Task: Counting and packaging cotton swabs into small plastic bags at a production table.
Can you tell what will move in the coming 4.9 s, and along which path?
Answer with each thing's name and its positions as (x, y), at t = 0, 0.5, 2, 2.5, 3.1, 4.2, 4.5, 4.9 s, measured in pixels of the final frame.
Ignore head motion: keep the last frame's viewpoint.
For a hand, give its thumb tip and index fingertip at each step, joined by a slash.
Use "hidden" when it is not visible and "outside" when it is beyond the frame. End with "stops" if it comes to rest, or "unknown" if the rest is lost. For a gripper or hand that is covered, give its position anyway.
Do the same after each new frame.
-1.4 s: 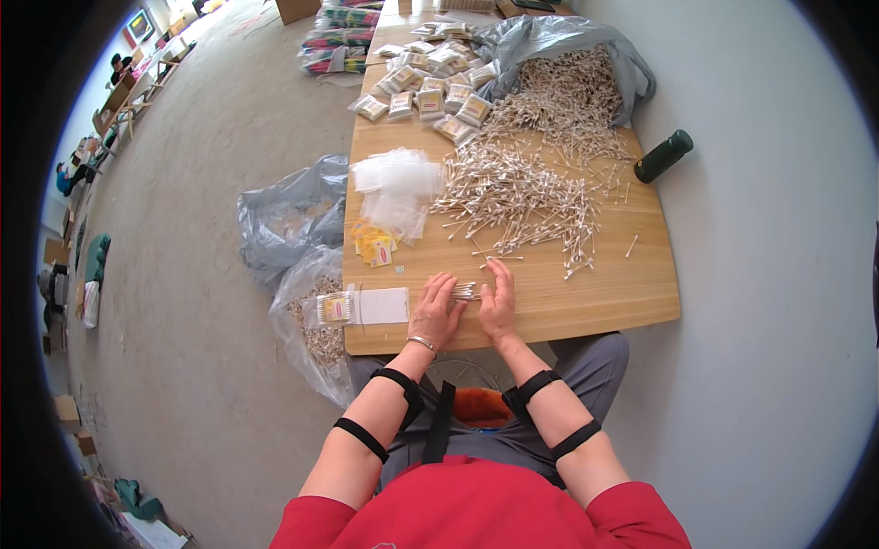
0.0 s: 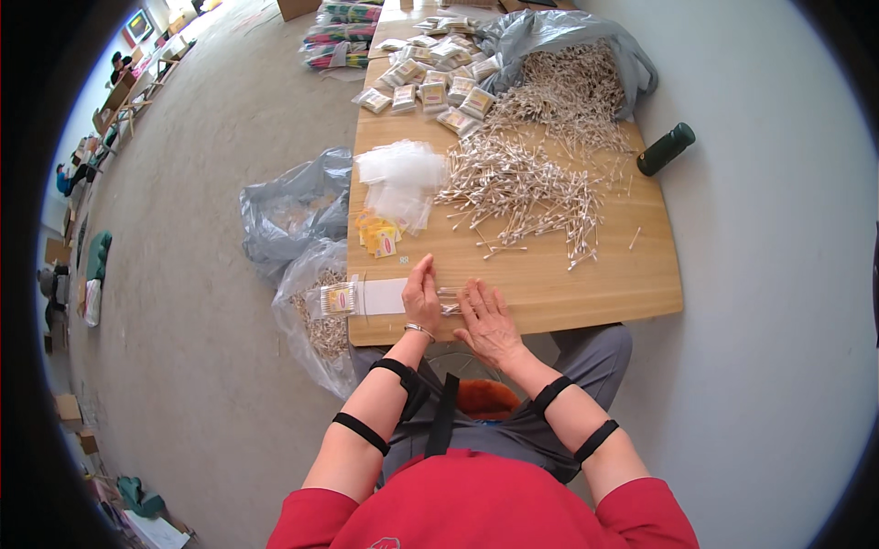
small bunch of cotton swabs: (450, 301) (451, 289) (451, 281) (456, 286) (442, 291) (443, 285) (453, 287) (453, 287)
right hand: (454, 335)/(461, 291) (456, 302)/(462, 261) (459, 294)/(465, 266) (477, 281)/(478, 258) (447, 303)/(455, 266) (439, 312)/(455, 267) (464, 287)/(470, 258) (493, 255)/(497, 247)

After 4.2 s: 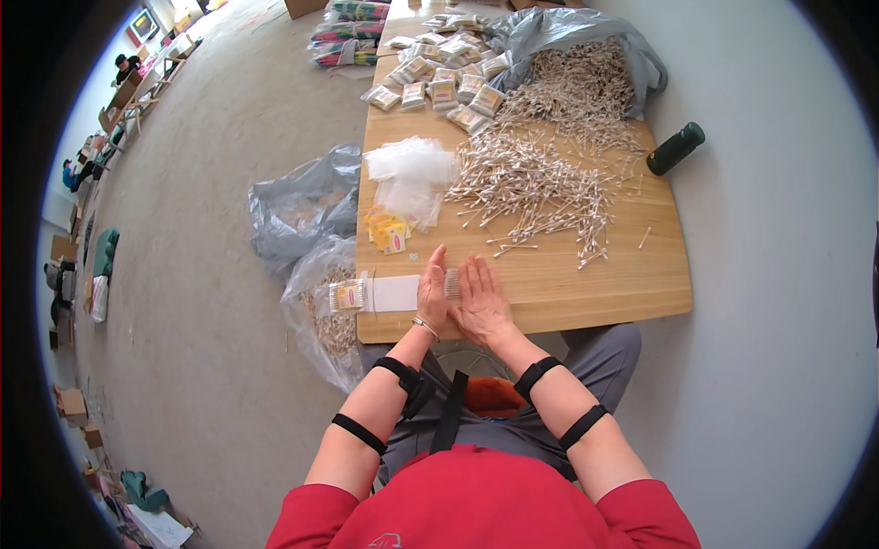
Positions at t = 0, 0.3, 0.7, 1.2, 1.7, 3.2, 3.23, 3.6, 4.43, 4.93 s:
single cotton swab: (519, 247) (519, 247) (513, 247) (466, 257) hidden hidden hidden hidden hidden hidden
right hand: (448, 309)/(464, 264) (473, 284)/(480, 255) (504, 253)/(507, 245) (466, 260)/(469, 256) (468, 270)/(462, 260) (448, 314)/(467, 270) (447, 313)/(466, 269) (447, 315)/(465, 270) (461, 296)/(469, 252) (444, 320)/(461, 273)

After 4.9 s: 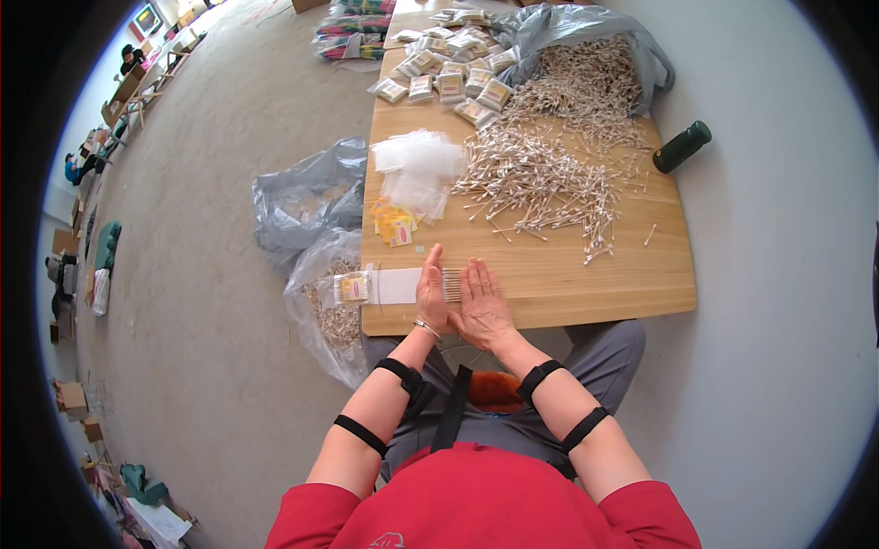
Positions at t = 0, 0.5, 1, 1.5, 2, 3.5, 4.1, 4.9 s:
left hand: (428, 263)/(433, 245) (438, 284)/(435, 262) (467, 333)/(457, 296) (470, 333)/(454, 294) (470, 327)/(451, 285) (472, 311)/(452, 279) (473, 309)/(451, 275) (465, 298)/(448, 278)

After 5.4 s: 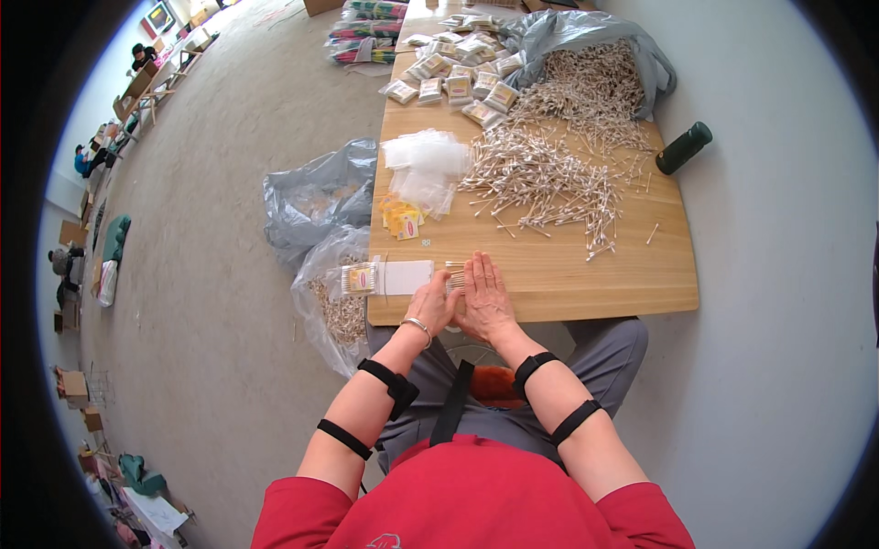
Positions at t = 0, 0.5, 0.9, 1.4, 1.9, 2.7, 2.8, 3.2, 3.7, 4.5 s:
single cotton swab: hidden (438, 276) (439, 277) (451, 262) (461, 273) hidden hidden hidden hidden hidden
left hand: (458, 291)/(448, 275) (439, 284)/(430, 271) (442, 284)/(433, 271) (438, 257)/(443, 253) (430, 258)/(441, 258) (346, 271)/(348, 280) (334, 277)/(335, 284) (349, 289)/(336, 279) (468, 292)/(456, 261) (460, 284)/(452, 257)
right hand: (450, 309)/(471, 259) (464, 287)/(465, 264) (470, 269)/(468, 262) (464, 268)/(465, 265) (487, 275)/(482, 277) (514, 272)/(510, 272) (514, 272)/(510, 272) (481, 268)/(479, 266) (497, 253)/(502, 242) (494, 262)/(495, 250)

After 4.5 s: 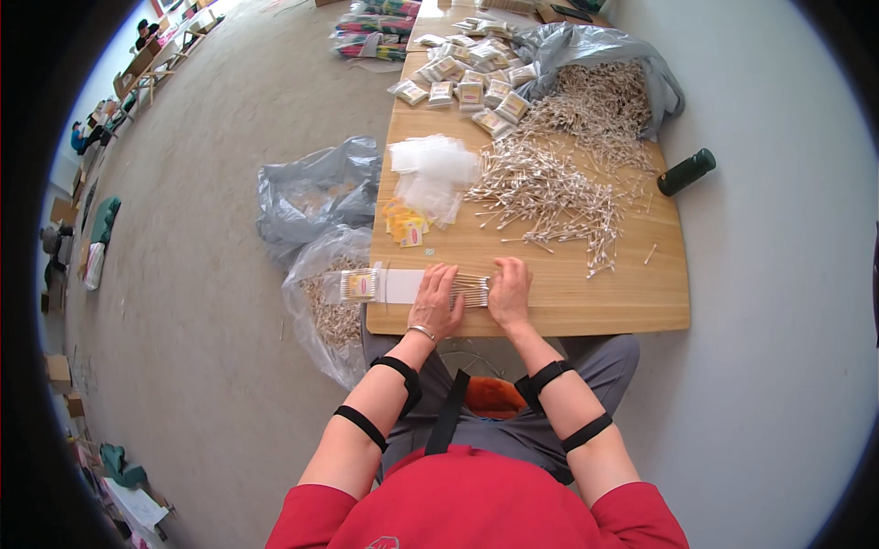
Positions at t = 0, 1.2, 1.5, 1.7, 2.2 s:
left hand: (459, 295)/(453, 267) (439, 270)/(443, 255) stops
right hand: (494, 274)/(496, 262) (463, 298)/(465, 272) (470, 289)/(471, 284) (472, 280)/(474, 276) (461, 280)/(462, 273)

